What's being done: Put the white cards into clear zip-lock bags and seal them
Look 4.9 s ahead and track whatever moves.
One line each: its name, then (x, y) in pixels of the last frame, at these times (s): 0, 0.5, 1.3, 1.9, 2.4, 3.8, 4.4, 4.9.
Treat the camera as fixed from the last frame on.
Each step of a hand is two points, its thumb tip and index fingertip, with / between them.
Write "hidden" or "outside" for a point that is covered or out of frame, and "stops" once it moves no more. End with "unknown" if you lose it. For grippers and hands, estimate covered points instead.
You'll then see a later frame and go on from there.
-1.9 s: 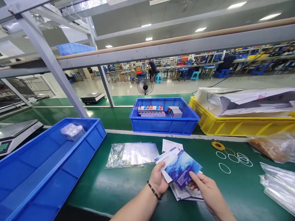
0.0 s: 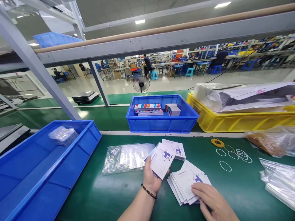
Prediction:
large pile of white cards: (188, 183) (188, 183) (188, 183) (188, 183) (188, 183) (189, 183) (174, 207) outside
handful of blue-and-white cards: (161, 160) (160, 159) (157, 157) (162, 159) (170, 165) hidden hidden hidden
left hand: (150, 154)/(159, 152) (150, 154)/(161, 154) (145, 153)/(158, 152) (161, 160)/(164, 156) (161, 160)/(165, 157) (161, 158)/(163, 159) unknown
right hand: (199, 195)/(191, 188) (192, 171)/(189, 168) (203, 175)/(198, 170) (187, 166)/(187, 164) (190, 174)/(189, 174) (198, 174)/(201, 168) (177, 187)/(175, 175) (169, 220)/(162, 184)

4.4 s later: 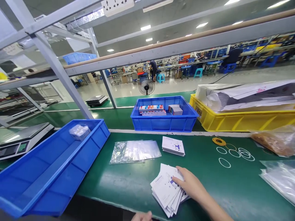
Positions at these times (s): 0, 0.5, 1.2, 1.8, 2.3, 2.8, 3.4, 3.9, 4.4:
large pile of white cards: (169, 189) (152, 205) (166, 184) (168, 182) (172, 177) (175, 139) (181, 145) (171, 189) (151, 207)
small stack of white cards: (173, 146) (173, 146) (173, 146) (173, 146) (173, 146) (173, 146) (181, 157) hidden hidden
right hand: (174, 176)/(174, 168) (164, 199)/(161, 173) (175, 177)/(173, 174) (182, 191)/(175, 164) (177, 176)/(172, 171) (177, 136)/(177, 139) (181, 141)/(180, 146) (171, 177)/(169, 177) (167, 208)/(162, 183)

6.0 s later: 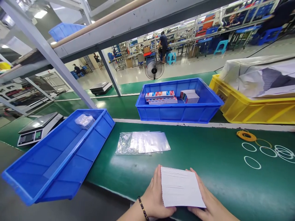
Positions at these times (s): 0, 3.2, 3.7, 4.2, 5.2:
large pile of white cards: (181, 188) (192, 197) (192, 197) (192, 199) (192, 199)
left hand: (173, 210)/(161, 165) (184, 203)/(165, 170) stops

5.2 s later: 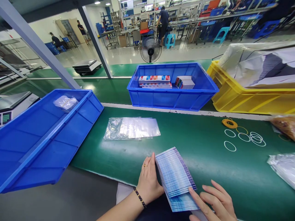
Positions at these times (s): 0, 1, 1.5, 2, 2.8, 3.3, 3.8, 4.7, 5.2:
right hand: (192, 211)/(187, 191) (192, 212)/(189, 195) (189, 210)/(185, 189) (189, 208)/(188, 195) (188, 208)/(187, 195) (189, 206)/(186, 194) (187, 206)/(184, 185) (187, 207)/(187, 191) (185, 207)/(184, 190)

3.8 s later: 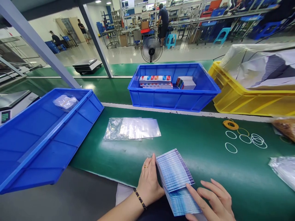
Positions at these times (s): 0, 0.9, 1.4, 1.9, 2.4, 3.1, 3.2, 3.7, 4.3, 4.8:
right hand: (188, 209)/(186, 187) (189, 210)/(188, 194) (186, 210)/(185, 192) (186, 208)/(185, 185) (186, 207)/(187, 189) (185, 207)/(184, 184) (184, 208)/(183, 179) (184, 205)/(183, 182) (184, 206)/(183, 185) (181, 210)/(181, 177)

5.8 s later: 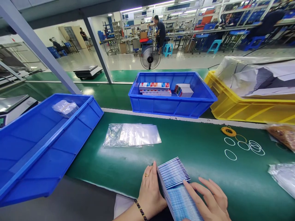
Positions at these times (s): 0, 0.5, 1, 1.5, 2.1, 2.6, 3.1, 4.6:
right hand: (182, 218)/(182, 183) (182, 219)/(184, 188) (180, 219)/(183, 187) (178, 217)/(180, 177) (179, 218)/(181, 183) (178, 216)/(180, 180) (178, 214)/(180, 179) (176, 206)/(179, 176)

